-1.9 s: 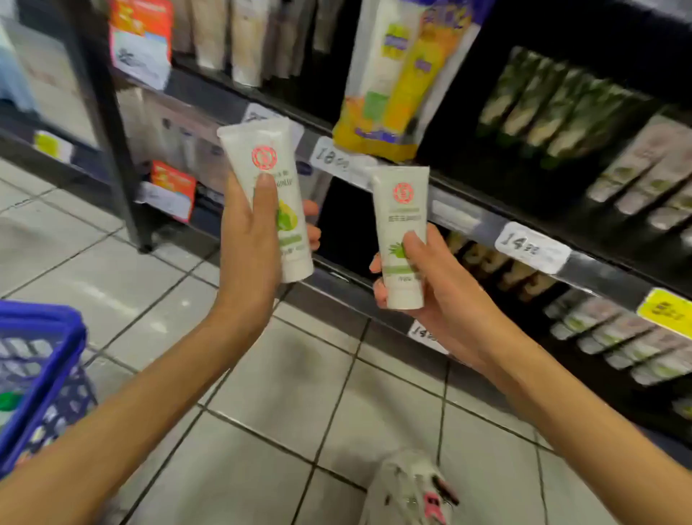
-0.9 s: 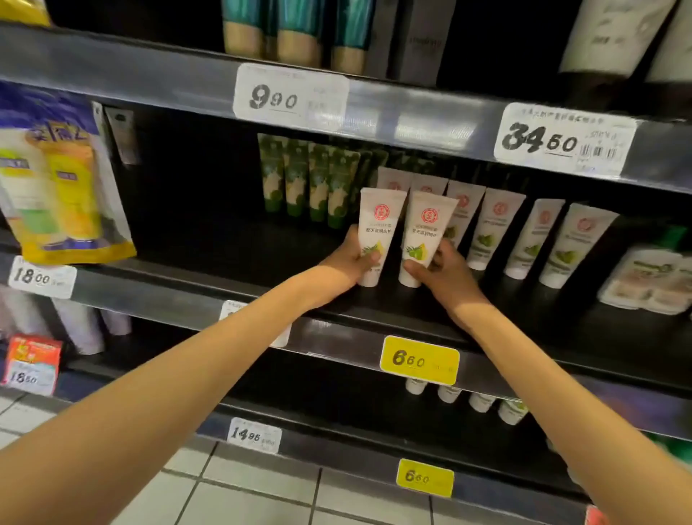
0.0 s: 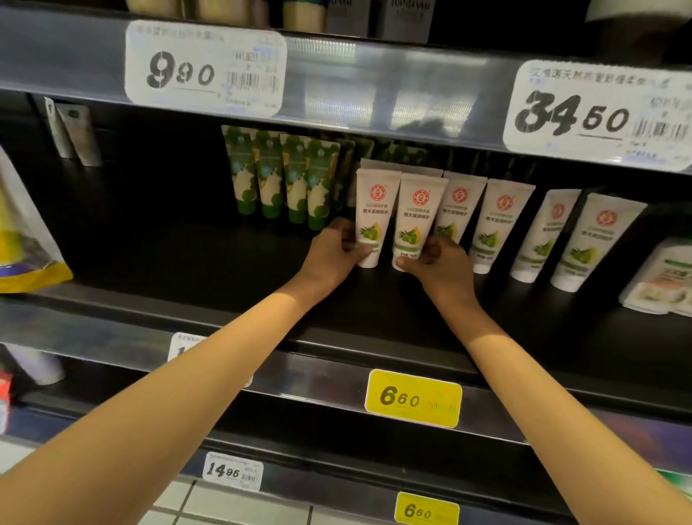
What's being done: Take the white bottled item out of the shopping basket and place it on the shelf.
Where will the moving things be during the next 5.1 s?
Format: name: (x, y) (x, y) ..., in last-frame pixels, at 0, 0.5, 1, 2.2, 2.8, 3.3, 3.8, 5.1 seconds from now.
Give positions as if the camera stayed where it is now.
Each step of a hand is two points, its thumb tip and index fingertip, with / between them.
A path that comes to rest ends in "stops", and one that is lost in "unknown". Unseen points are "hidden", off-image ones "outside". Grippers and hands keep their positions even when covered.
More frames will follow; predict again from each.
white bottle with green cap: hidden hidden hidden hidden outside hidden outside (552, 497)
white bottle with green cap: hidden hidden hidden hidden hidden outside outside (390, 424)

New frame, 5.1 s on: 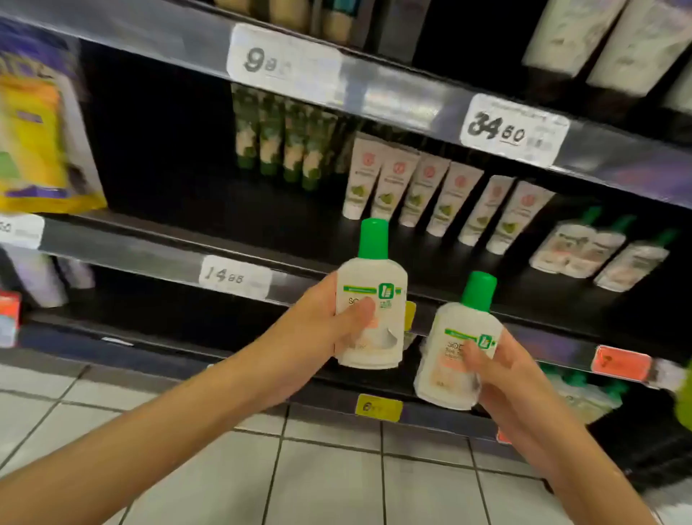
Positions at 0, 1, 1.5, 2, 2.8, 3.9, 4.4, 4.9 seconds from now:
white bottle with green cap: (456, 349) (624, 283) (651, 275) (644, 275) (642, 272) hidden hidden hidden
white bottle with green cap: (371, 303) (581, 262) (606, 263) (631, 265) (637, 265) hidden hidden hidden
left hand: (375, 298)/(385, 274) (545, 277)/(532, 250) (567, 280)/(556, 257) (592, 282)/(580, 264) (595, 285)/(584, 267) (113, 339)/(150, 324) unknown
right hand: (462, 351)/(443, 314) (586, 283)/(641, 275) (618, 283)/(659, 289) (609, 287)/(657, 282) (607, 286)/(664, 283) (290, 302)/(284, 285) unknown

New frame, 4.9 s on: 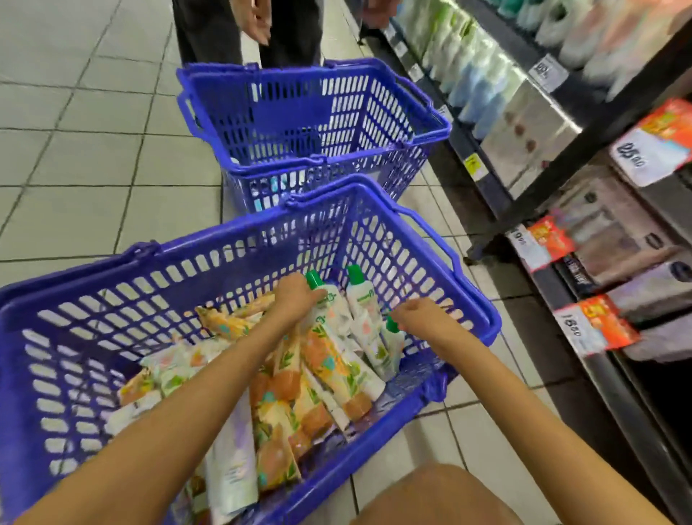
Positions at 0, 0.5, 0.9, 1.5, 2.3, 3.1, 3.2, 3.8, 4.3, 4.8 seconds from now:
white bottle with green cap: (328, 303) (315, 287) (288, 268) (685, 335) hidden hidden hidden hidden hidden hidden
white bottle with green cap: hidden (308, 322) (315, 327) outside hidden hidden hidden hidden hidden hidden
left hand: (325, 289)/(305, 297) (321, 297)/(310, 279) (294, 251)/(301, 250) (679, 321)/outside unknown
right hand: (392, 314)/(389, 324) (328, 326)/(338, 324) (313, 345)/(329, 324) outside/(690, 365) unknown

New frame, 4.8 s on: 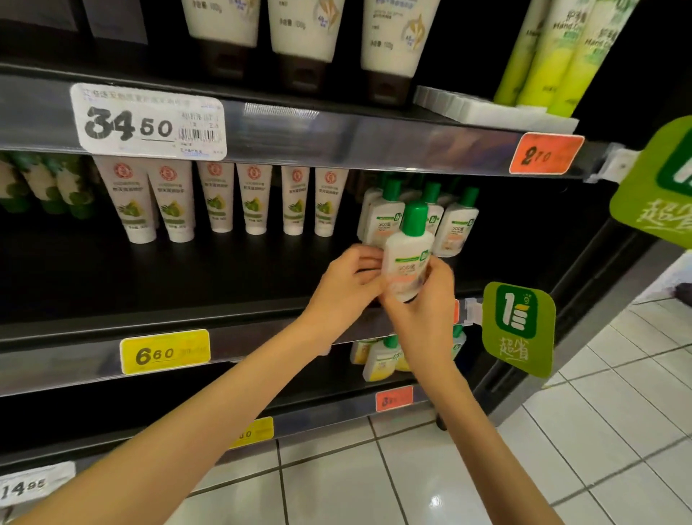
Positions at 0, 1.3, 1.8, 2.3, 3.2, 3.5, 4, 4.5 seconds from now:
left hand: (394, 277)/(389, 254) outside unknown
right hand: (380, 281)/(409, 258) outside unknown

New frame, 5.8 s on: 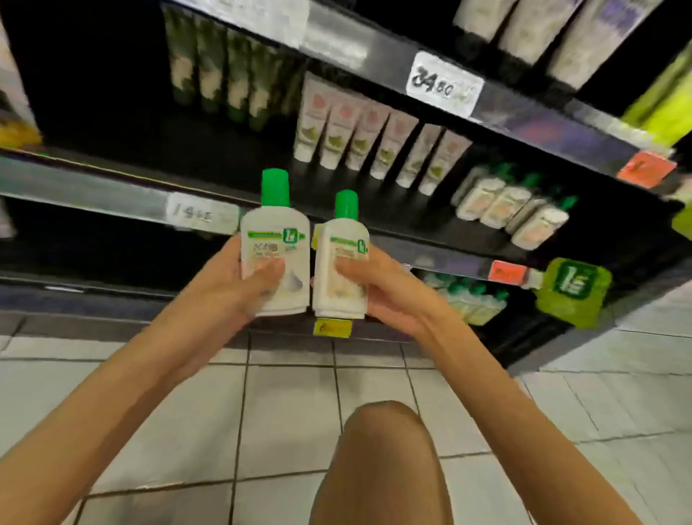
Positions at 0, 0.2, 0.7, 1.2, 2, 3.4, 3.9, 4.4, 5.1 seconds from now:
white bottle with green cap: (275, 252) (399, 243) (483, 209) (485, 205) (498, 207) (498, 206) (501, 208) (515, 214) hidden
white bottle with green cap: (342, 263) (454, 252) (523, 235) (509, 219) (509, 214) (512, 214) (510, 213) (510, 213) hidden
left hand: (280, 258)/(287, 227) (393, 248)/(394, 228) (475, 218)/(470, 201) (472, 222)/(463, 204) (479, 223)/(474, 210) (474, 221)/(467, 208) (479, 222)/(467, 209) (358, 260)/(362, 245) unknown
right hand: (327, 268)/(317, 244) (464, 254)/(441, 239) (512, 224)/(535, 220) (489, 221)/(530, 211) (490, 225)/(516, 224) (497, 227)/(516, 232) (496, 241)/(503, 234) (394, 268)/(385, 259) unknown

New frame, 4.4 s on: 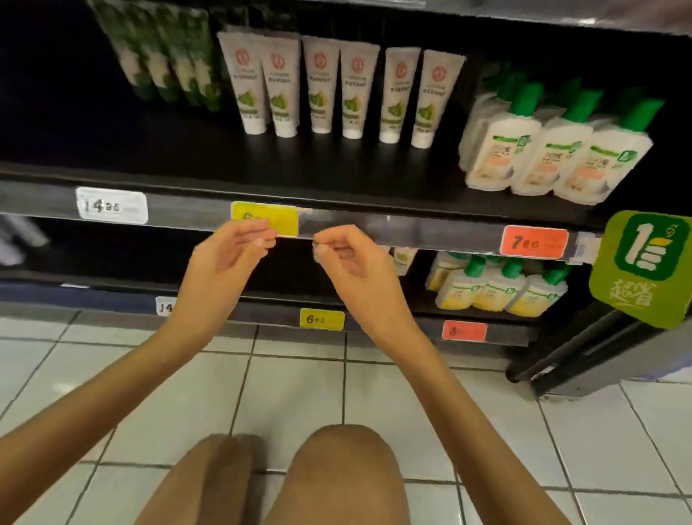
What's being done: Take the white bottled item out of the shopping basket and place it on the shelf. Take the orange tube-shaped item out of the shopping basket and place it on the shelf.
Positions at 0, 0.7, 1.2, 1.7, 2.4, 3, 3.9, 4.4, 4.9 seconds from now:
orange tube with brown cap: hidden outside outside outside outside outside (202, 220) (195, 210) (198, 209)
orange tube with brown cap: hidden outside outside outside outside (84, 301) (235, 216) (230, 212) (227, 210)
left hand: (269, 239)/(277, 219) outside outside outside outside outside (205, 247)/(197, 230) (197, 235)/(194, 222) (201, 231)/(196, 218)
right hand: (317, 246)/(310, 235) outside outside outside outside (70, 315)/(73, 320) (219, 246)/(236, 230) (222, 237)/(235, 226) (220, 233)/(233, 222)

